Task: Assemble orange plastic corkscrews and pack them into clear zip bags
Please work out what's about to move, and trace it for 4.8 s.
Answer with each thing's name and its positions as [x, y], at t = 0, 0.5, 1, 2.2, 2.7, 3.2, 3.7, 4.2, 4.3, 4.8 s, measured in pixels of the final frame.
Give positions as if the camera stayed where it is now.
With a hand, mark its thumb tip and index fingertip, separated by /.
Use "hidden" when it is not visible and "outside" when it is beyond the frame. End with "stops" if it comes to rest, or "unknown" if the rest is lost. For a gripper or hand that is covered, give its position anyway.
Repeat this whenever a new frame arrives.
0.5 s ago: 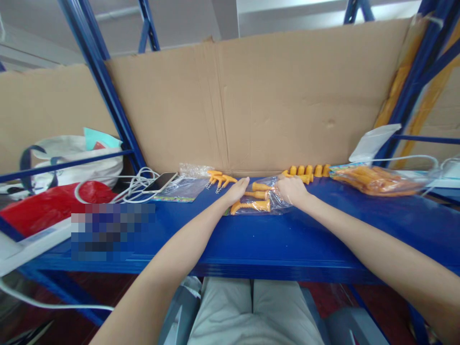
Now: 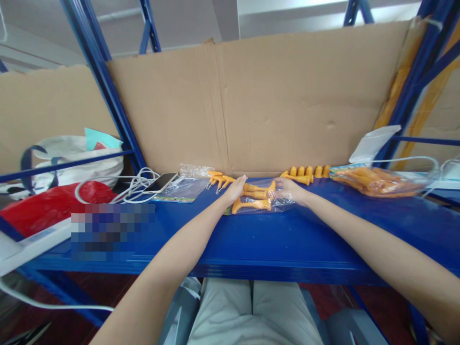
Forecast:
left hand: [243, 176]/[249, 177] [252, 185]/[254, 186] [258, 190]/[255, 195] [258, 189]/[257, 193] [258, 191]/[258, 196] [258, 190]/[257, 195] [259, 191]/[258, 194] [255, 187]/[254, 190] stops
right hand: [269, 194]/[268, 186] [270, 192]/[273, 191] [269, 197]/[274, 197] [261, 194]/[268, 200] [263, 197]/[263, 200] [267, 204]/[266, 203] [270, 190]/[268, 190] [292, 186]/[288, 182] [292, 188]/[288, 186] [298, 184]/[297, 178]

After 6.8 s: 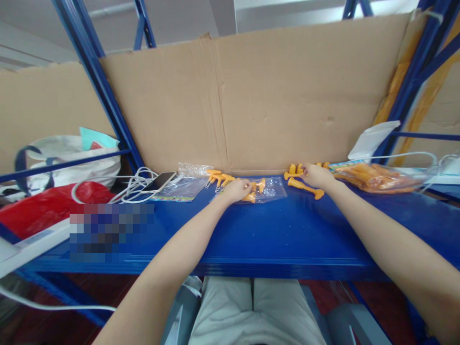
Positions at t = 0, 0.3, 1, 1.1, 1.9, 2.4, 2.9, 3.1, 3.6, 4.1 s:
assembled orange corkscrew: [305, 188] [305, 187] [294, 186] [287, 188] [276, 186] [272, 188] [260, 190] [258, 189] hidden hidden
left hand: [250, 185]/[250, 189] [250, 185]/[250, 189] [250, 185]/[250, 189] [249, 184]/[249, 188] [236, 180]/[227, 182] [238, 180]/[231, 184] [239, 179]/[235, 185] [240, 179]/[237, 184] [242, 178]/[242, 184] [250, 181]/[250, 183]
right hand: [300, 175]/[299, 172] [302, 190]/[307, 189] [299, 188]/[297, 189] [292, 191]/[292, 190] [282, 187]/[281, 187] [276, 190]/[277, 190] [269, 192]/[262, 183] [269, 191]/[268, 190] stops

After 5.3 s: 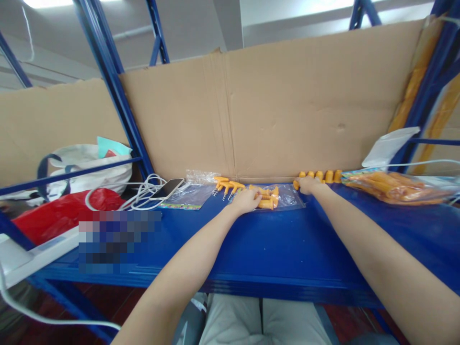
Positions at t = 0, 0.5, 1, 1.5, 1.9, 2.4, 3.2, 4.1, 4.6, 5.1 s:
assembled orange corkscrew: [304, 184] [319, 198] [312, 194] [307, 194] [311, 188] [303, 194] [289, 193] [280, 195] [276, 195] [274, 196]
left hand: [259, 195]/[259, 196] [259, 195]/[258, 195] [259, 194]/[257, 195] [258, 194]/[258, 195] [253, 189]/[254, 190] [243, 188]/[236, 190] [247, 187]/[241, 192] [250, 186]/[245, 193] [254, 187]/[251, 194] [256, 187]/[252, 193]
right hand: [300, 188]/[294, 182] [311, 190]/[311, 197] [311, 189]/[310, 197] [313, 201]/[310, 197] [317, 189]/[317, 188] [310, 193]/[306, 194] [291, 196]/[290, 196] [288, 195]/[287, 192] [287, 195]/[287, 193] [285, 200]/[289, 197]

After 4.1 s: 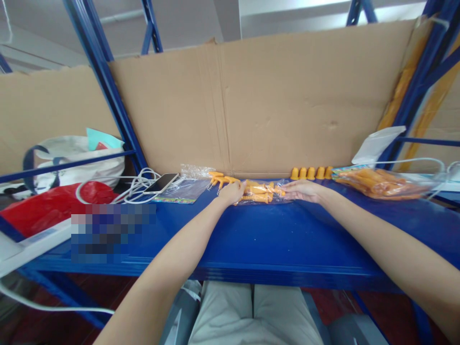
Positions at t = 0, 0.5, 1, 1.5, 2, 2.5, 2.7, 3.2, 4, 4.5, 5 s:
clear zip bag of orange corkscrews: [264, 193] [266, 194] [265, 194] [265, 194] [266, 194] [265, 194] [265, 194] [263, 201] [270, 209] stops
left hand: [245, 181]/[239, 188] [249, 182]/[245, 189] [250, 182]/[246, 188] [250, 185]/[246, 188] [251, 183]/[252, 187] [250, 183]/[251, 188] [253, 181]/[251, 189] [245, 177]/[246, 183] [246, 186]/[246, 187] [245, 187]/[244, 184] [246, 190]/[246, 184]
right hand: [281, 190]/[280, 187] [279, 190]/[280, 188] [278, 194]/[281, 191] [278, 196]/[284, 198] [281, 183]/[283, 194] [281, 187]/[284, 193] [283, 189]/[284, 191] [286, 177]/[296, 190] [279, 187]/[282, 187] [282, 189]/[281, 188] [278, 190]/[279, 189]

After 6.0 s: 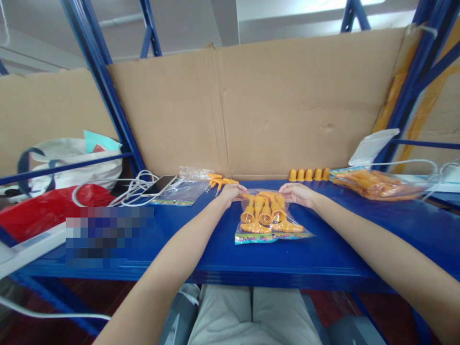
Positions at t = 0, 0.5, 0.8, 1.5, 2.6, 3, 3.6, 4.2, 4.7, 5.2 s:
clear zip bag of orange corkscrews: [268, 215] [268, 213] [267, 212] [267, 212] [262, 213] [256, 211] [251, 211] [248, 211] [254, 211] [258, 214]
left hand: [244, 193]/[245, 189] [242, 196]/[247, 194] [239, 196]/[246, 200] [251, 192]/[254, 190] [263, 191]/[262, 195] [258, 189]/[256, 198] [257, 187]/[256, 193] [256, 188]/[258, 191] [260, 189]/[264, 195] [263, 188]/[268, 193]
right hand: [280, 194]/[281, 190] [284, 195]/[283, 192] [287, 192]/[286, 195] [278, 190]/[277, 194] [274, 193]/[261, 192] [273, 193]/[267, 198] [271, 198]/[268, 197] [270, 199]/[269, 198] [266, 190]/[271, 199] unknown

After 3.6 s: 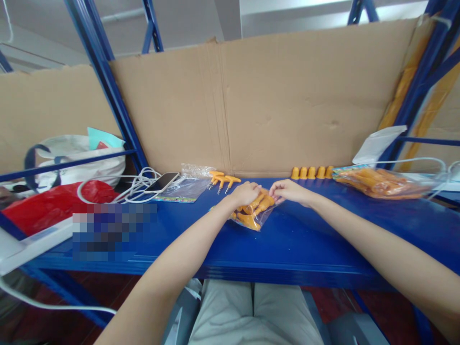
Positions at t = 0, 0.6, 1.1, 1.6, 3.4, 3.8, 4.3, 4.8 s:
clear zip bag of orange corkscrews: [253, 209] [250, 208] [256, 209] [260, 212] hidden [372, 171] [367, 172] [379, 174]
left hand: [259, 185]/[258, 191] [258, 186]/[260, 189] [262, 187]/[266, 193] [266, 186]/[270, 191] [249, 183]/[247, 189] [250, 183]/[247, 190] [251, 186]/[249, 191] [239, 190]/[234, 185]
right hand: [273, 196]/[271, 195] [272, 196]/[271, 196] [268, 188]/[273, 196] unknown

